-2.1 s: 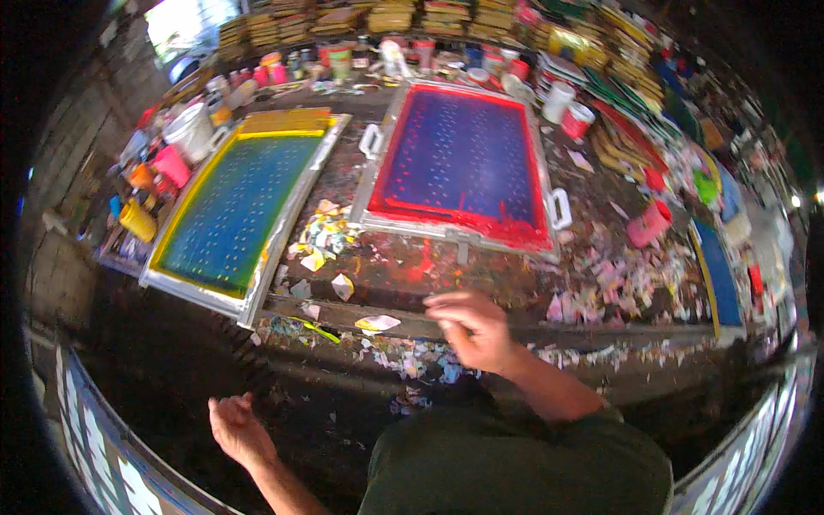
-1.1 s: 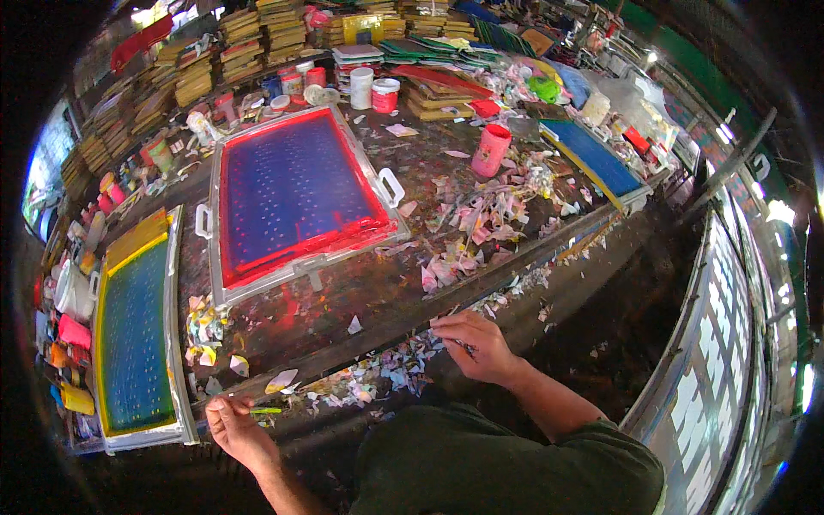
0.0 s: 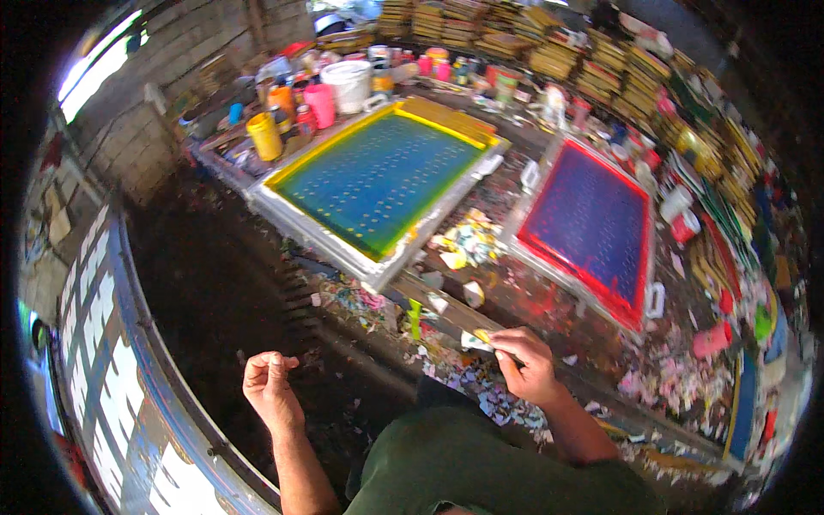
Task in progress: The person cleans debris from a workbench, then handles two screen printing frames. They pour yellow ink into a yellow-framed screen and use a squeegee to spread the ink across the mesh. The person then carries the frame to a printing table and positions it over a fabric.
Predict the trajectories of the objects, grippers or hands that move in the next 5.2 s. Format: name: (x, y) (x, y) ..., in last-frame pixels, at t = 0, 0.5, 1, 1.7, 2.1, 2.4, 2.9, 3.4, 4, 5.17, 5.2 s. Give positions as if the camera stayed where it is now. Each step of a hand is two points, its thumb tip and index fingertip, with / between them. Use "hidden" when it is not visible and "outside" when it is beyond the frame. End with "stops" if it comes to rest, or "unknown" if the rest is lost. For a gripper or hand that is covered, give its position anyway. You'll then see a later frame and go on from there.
yellow-edged screen printing frame: (376, 183) (376, 183) (376, 183) (382, 177) (380, 167) (385, 176) (393, 172) stops
crumpled wad of tape scraps: hidden hidden hidden hidden hidden hidden hidden hidden (739, 431) (738, 383) (734, 382)
left hand: (275, 356)/(275, 357) (236, 269)/(244, 272) (239, 213)/(231, 214) (250, 177)/(260, 175) (263, 155)/(267, 139) (277, 154)/(279, 139) (263, 173)/(264, 163) (269, 184)/(278, 175) (605, 447)/(613, 446) (710, 394)/(716, 389) (708, 390)/(715, 384)
right hand: (500, 351)/(494, 342) (420, 260)/(413, 250) (445, 265)/(444, 254) (404, 307)/(423, 301) (412, 276)/(431, 268) (408, 272)/(426, 266) (399, 308)/(415, 306) (403, 339)/(427, 330) outside (722, 433)/(727, 426) (726, 425)/(731, 418)

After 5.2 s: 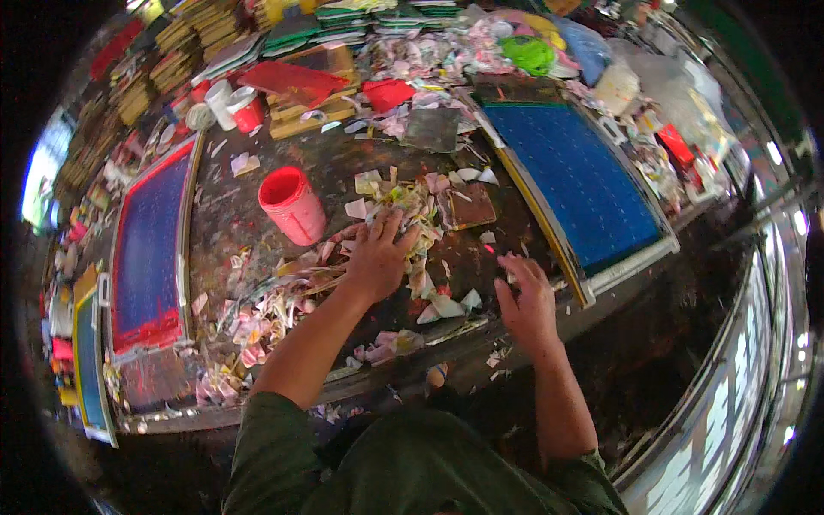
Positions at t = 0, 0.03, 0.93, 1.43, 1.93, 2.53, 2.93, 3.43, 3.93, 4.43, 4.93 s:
crumpled wad of tape scraps: (406, 209) (408, 208) (331, 247) (328, 270) (336, 294) (383, 276) (371, 270) (377, 248) (406, 266) (406, 266) hidden
small stack of brown cardboard pieces: (466, 206) (466, 206) (414, 245) (388, 293) (419, 296) (436, 325) (443, 273) (485, 275) (471, 235) (206, 374) (145, 388)
left hand: (400, 254)/(412, 232) (398, 246)/(410, 224) (348, 250)/(360, 243) (329, 258)/(334, 248) (289, 294)/(297, 282) (398, 286)/(389, 276) (356, 275)/(372, 257) (384, 236)/(372, 246) (332, 338)/(323, 315) outside outside
right hand: (501, 288)/(504, 268) (501, 265)/(504, 245) (429, 238)/(428, 226) (386, 287)/(381, 273) (438, 298)/(423, 299) (449, 323)/(433, 331) (469, 241)/(426, 240) (508, 249)/(465, 238) (509, 213)/(466, 205) (193, 366)/(192, 354) (143, 396)/(136, 388)

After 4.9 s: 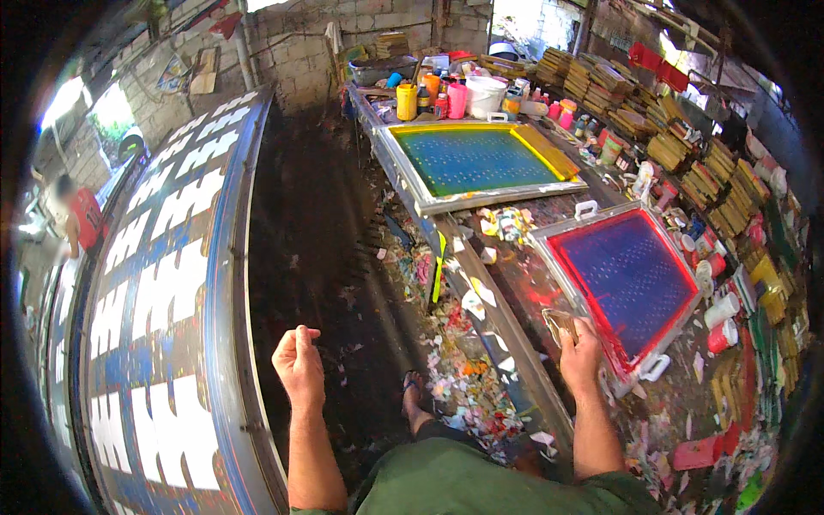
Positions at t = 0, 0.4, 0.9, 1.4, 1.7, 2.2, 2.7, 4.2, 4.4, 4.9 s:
yellow-edged screen printing frame: (479, 161) (479, 161) (479, 161) (464, 162) (469, 155) (486, 148) (511, 143) (605, 181) (625, 197) (620, 211)
long wooden squeegee with yellow ink: (546, 151) (546, 151) (546, 151) (546, 151) (546, 151) (546, 151) (546, 151) (546, 151) (545, 166) (542, 211)
small stack of brown cardboard pieces: (561, 327) (533, 284) (536, 283) (528, 292) stops
left hand: (302, 327)/(314, 337) (331, 209)/(331, 202) (356, 159)/(356, 157) (372, 150)/(378, 146) (376, 144)/(383, 136) (430, 105)/(436, 93) (434, 88)/(439, 78) (592, 151)/(609, 150) (591, 118)/(599, 122) (539, 174)/(536, 185)
right hand: (563, 333)/(567, 319) (526, 292)/(523, 275) (518, 286)/(521, 270) (436, 251)/(432, 256) (444, 235)/(450, 242) (498, 191)/(510, 195) (605, 176)/(607, 203) (529, 148)/(559, 164) (531, 153)/(561, 168) (525, 147)/(561, 155)

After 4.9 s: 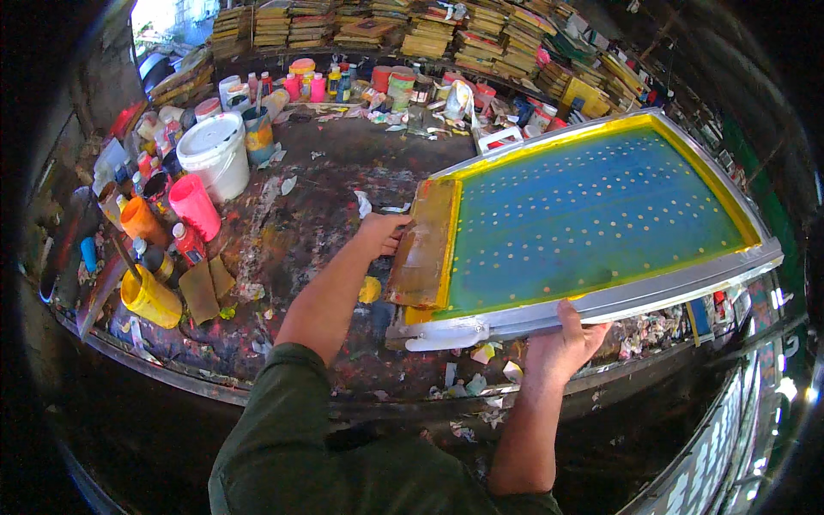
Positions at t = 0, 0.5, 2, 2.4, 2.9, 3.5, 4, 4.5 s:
yellow-edged screen printing frame: (579, 225) (578, 224) (350, 281) (340, 281) (341, 288) (342, 275) stops
long wooden squeegee with yellow ink: (426, 242) (433, 241) (330, 397) (327, 392) (319, 390) (321, 378) (322, 370) (337, 330)
left hand: (411, 216)/(407, 226) (427, 237)/(434, 240) (341, 408)/(338, 403) (339, 398)/(334, 397) (336, 394)/(333, 393) (336, 397)/(343, 398) (307, 445)/(297, 436) (274, 450)/(267, 443)
right hand: (561, 302)/(605, 281) (577, 298)/(615, 272) (461, 268)/(445, 246) (446, 264)/(429, 251) (458, 309)/(457, 282) (397, 422)/(374, 410) (421, 380)/(395, 369) (424, 339)/(398, 322)

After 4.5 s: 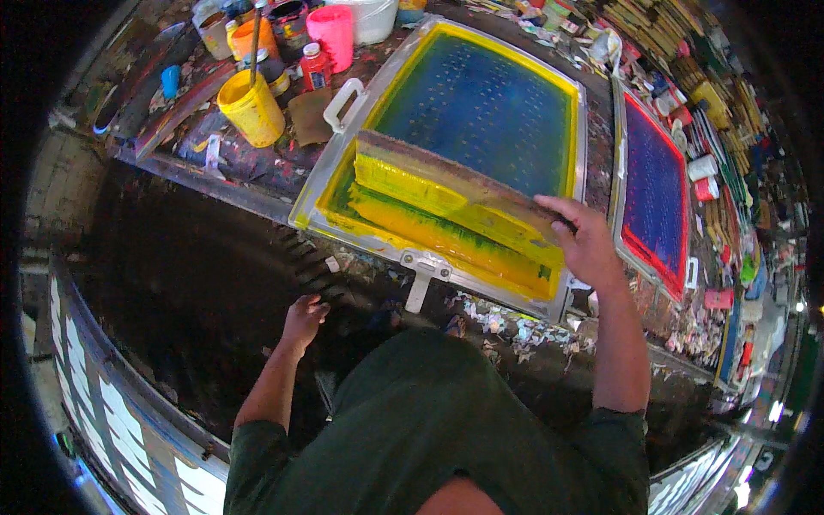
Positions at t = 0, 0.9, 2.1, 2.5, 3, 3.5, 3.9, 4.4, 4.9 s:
long wooden squeegee with yellow ink: (461, 193) (671, 276) (691, 431) (714, 387) (720, 343) (740, 326) (747, 294) (664, 153) outside
left hand: (326, 306)/(319, 298) (309, 283)/(310, 278) (482, 303)/(481, 308) (501, 336)/(495, 330) (508, 385)/(503, 384) (495, 422)/(491, 422) (437, 408)/(432, 410) (362, 411)/(359, 411) (287, 385)/(284, 383)
right hand: (559, 228)/(543, 201) (634, 323)/(643, 298) (667, 455)/(674, 446) (696, 414)/(702, 402) (701, 361)/(703, 347) (717, 314)/(717, 293) (715, 261)/(711, 232) (630, 155)/(612, 119) (490, 25)/(474, 8)

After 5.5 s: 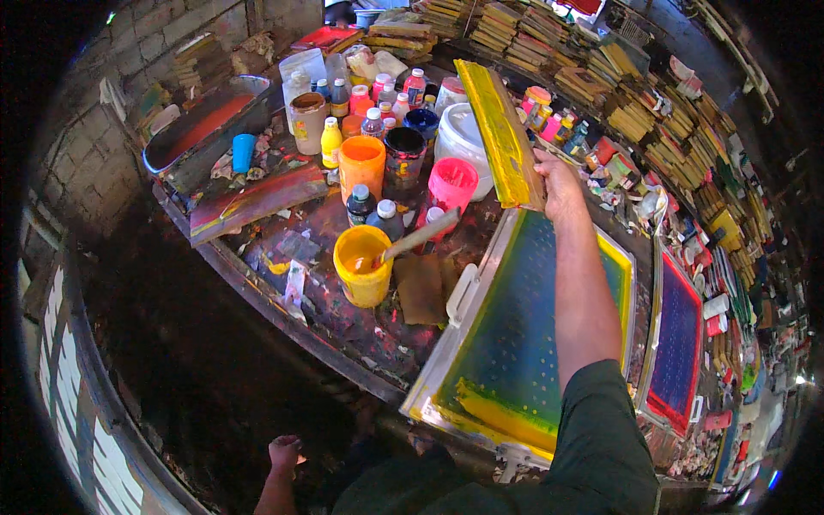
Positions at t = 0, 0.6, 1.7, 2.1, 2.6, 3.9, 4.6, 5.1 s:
yellow ink jar: (363, 265) (363, 265) (363, 265) (363, 265) (363, 265) (411, 342) (465, 373) (456, 384)
long ink spatula: (418, 237) (418, 237) (418, 237) (418, 237) (418, 237) (462, 448) (515, 504) (494, 493)
left hand: (298, 440)/(296, 438) (286, 445)/(282, 441) (288, 398)/(289, 394) (282, 400)/(280, 396) (346, 305)/(293, 265) (416, 352)/(404, 288) (461, 380)/(480, 326) (453, 379)/(475, 345)
right hand: (534, 166)/(525, 150) (538, 163)/(530, 150) (674, 437)/(678, 425) (641, 491)/(648, 483) (657, 498)/(664, 489) (455, 478)/(489, 465) outside outside

